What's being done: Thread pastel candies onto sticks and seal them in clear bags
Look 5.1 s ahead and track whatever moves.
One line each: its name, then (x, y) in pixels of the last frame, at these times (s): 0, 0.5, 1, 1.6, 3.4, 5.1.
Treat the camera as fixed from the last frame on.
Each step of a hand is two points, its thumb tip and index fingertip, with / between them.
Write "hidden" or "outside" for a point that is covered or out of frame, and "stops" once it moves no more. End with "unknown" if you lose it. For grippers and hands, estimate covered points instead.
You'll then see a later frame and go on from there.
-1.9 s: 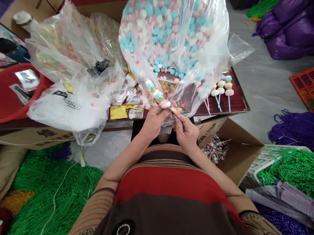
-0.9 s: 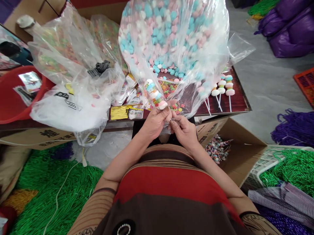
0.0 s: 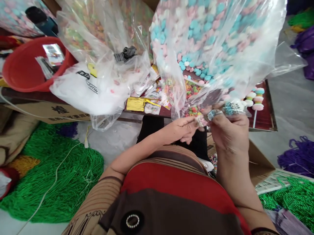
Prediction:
marshmallow skewer in clear wrapper: (220, 114) (133, 80) (132, 85) (135, 83) (166, 90) (179, 81)
gold twist tie: hidden hidden (151, 100) (158, 96) (161, 104) (170, 100)
left hand: (204, 124)/(198, 131) (136, 91)/(140, 101) (133, 90)/(137, 101) (138, 90)/(140, 100) (162, 98)/(157, 109) unknown
right hand: (212, 116)/(213, 108) (161, 97)/(157, 98) (160, 101)/(158, 104) (159, 100)/(160, 101) (162, 103)/(165, 108) (172, 99)/(172, 106)

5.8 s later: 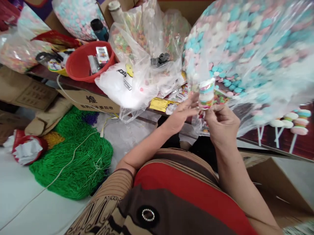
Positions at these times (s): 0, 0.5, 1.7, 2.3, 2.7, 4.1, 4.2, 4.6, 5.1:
marshmallow skewer in clear wrapper: (207, 95) (209, 103) (285, 219) hidden hidden hidden hidden hidden hidden
clear printed candy wrapper: hidden hidden hidden hidden (180, 95) (219, 123) (221, 125) (223, 127) (224, 119)
left hand: (202, 103)/(208, 97) (190, 89)/(209, 116) (181, 102)/(186, 100) (175, 92)/(176, 92) (177, 91)/(178, 92) (211, 115)/(199, 122) (212, 115)/(200, 123) (215, 118)/(203, 124) (211, 114)/(205, 116)
right hand: (204, 109)/(206, 112) (218, 109)/(213, 113) (277, 192)/(289, 197) (252, 166)/(251, 164) (247, 155)/(245, 154) (240, 119)/(233, 135) (244, 119)/(235, 137) (251, 119)/(242, 139) (288, 134)/(287, 134)

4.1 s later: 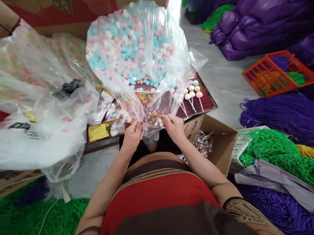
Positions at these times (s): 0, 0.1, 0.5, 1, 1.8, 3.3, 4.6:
pastel marshmallow skewer: (197, 89) (197, 89) (197, 89) (197, 90) (185, 116) (171, 125) (140, 110)
clear printed candy wrapper: (153, 124) (155, 124) (157, 125) (154, 119) hidden (155, 130) (134, 107)
left hand: (143, 121)/(142, 129) (144, 121)/(143, 130) (148, 121)/(147, 128) (140, 122)/(142, 123) unknown
right hand: (160, 114)/(167, 126) (162, 114)/(168, 127) (165, 112)/(173, 125) (198, 101)/(199, 101) (198, 117)/(198, 118) (189, 123)/(189, 122) (164, 131)/(160, 132)

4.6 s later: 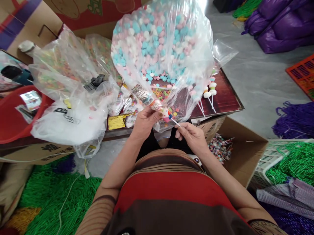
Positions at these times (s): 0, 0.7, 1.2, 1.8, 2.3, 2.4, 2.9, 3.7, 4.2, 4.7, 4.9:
pastel marshmallow skewer: (155, 104) (159, 100) (159, 101) (159, 101) (154, 103) (158, 102) (157, 103) (194, 128) (160, 110) (100, 110) (102, 111)
clear printed candy wrapper: (150, 101) (156, 97) (156, 96) (159, 101) (154, 103) (158, 102) (157, 103) (194, 128) (160, 110) (99, 109) (101, 110)
left hand: (165, 114)/(165, 112) (167, 114)/(162, 115) (169, 115)/(162, 120) (172, 125)/(162, 133) (167, 114)/(168, 109) (172, 115)/(171, 114) (170, 117)/(167, 123) (186, 138)/(177, 146) (151, 120)/(153, 126) (105, 115)/(112, 121) (107, 115)/(113, 121)
right hand: (177, 127)/(173, 127) (171, 130)/(166, 132) (172, 129)/(166, 126) (171, 129)/(165, 128) (170, 131)/(164, 132) (169, 132)/(163, 132) (173, 126)/(166, 128) (188, 137)/(181, 121) (156, 113)/(158, 109) (134, 106)/(134, 106) (134, 107)/(136, 106)

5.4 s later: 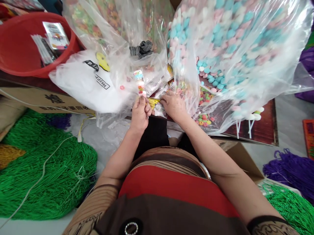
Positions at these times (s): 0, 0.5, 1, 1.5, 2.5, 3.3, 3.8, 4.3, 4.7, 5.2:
pastel marshmallow skewer: (141, 84) (141, 84) (142, 84) (154, 82) (169, 83) (186, 90) (198, 104) (193, 92) (195, 91) (184, 96)
clear printed candy wrapper: (140, 82) (141, 82) (141, 82) (154, 80) (170, 81) (187, 88) (199, 103) (194, 91) (196, 90) (184, 96)
gold twist tie: hidden (161, 97) (165, 95) (175, 95) (172, 100) (180, 105) (188, 119) (185, 106) (188, 108) hidden
left hand: (143, 91)/(146, 102) (144, 91)/(147, 101) (144, 91)/(147, 101) (157, 90)/(157, 100) (169, 92)/(167, 104) (182, 97)/(177, 115) (186, 113)/(181, 128) (184, 104)/(181, 109) (188, 99)/(192, 102) (180, 86)/(190, 111)
right hand: (162, 99)/(161, 101) (166, 96)/(166, 102) (173, 93)/(169, 96) (185, 88)/(185, 96) (176, 103)/(179, 93) (182, 105)/(183, 113) (190, 121)/(184, 117) (187, 106)/(188, 112) (189, 106)/(191, 113) (198, 108)/(195, 111)

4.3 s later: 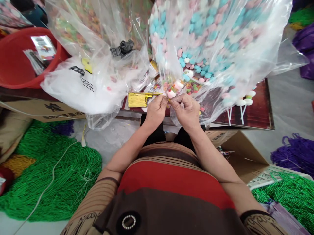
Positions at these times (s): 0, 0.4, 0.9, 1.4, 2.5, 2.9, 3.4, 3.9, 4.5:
pastel marshmallow skewer: (179, 85) (180, 83) (169, 90) (178, 91) (224, 166) hidden hidden hidden hidden
clear printed candy wrapper: (180, 84) (181, 82) (169, 90) (178, 91) (224, 166) hidden hidden hidden hidden
clear printed candy wrapper: hidden hidden hidden hidden hidden hidden (157, 86) (197, 99) (193, 112)
left hand: (168, 97)/(166, 102) (168, 92)/(173, 94) (155, 79)/(170, 103) (171, 105)/(178, 110) (147, 97)/(150, 96) (157, 84)/(155, 85) (153, 78)/(154, 80) (187, 103)/(185, 102) (192, 107)/(176, 113)
right hand: (170, 98)/(173, 105) (170, 99)/(175, 105) (178, 99)/(175, 102) (173, 107)/(173, 109) (238, 152)/(240, 154) (219, 137)/(216, 135) (217, 135)/(212, 133) (201, 102)/(202, 96) (204, 107)/(204, 106)

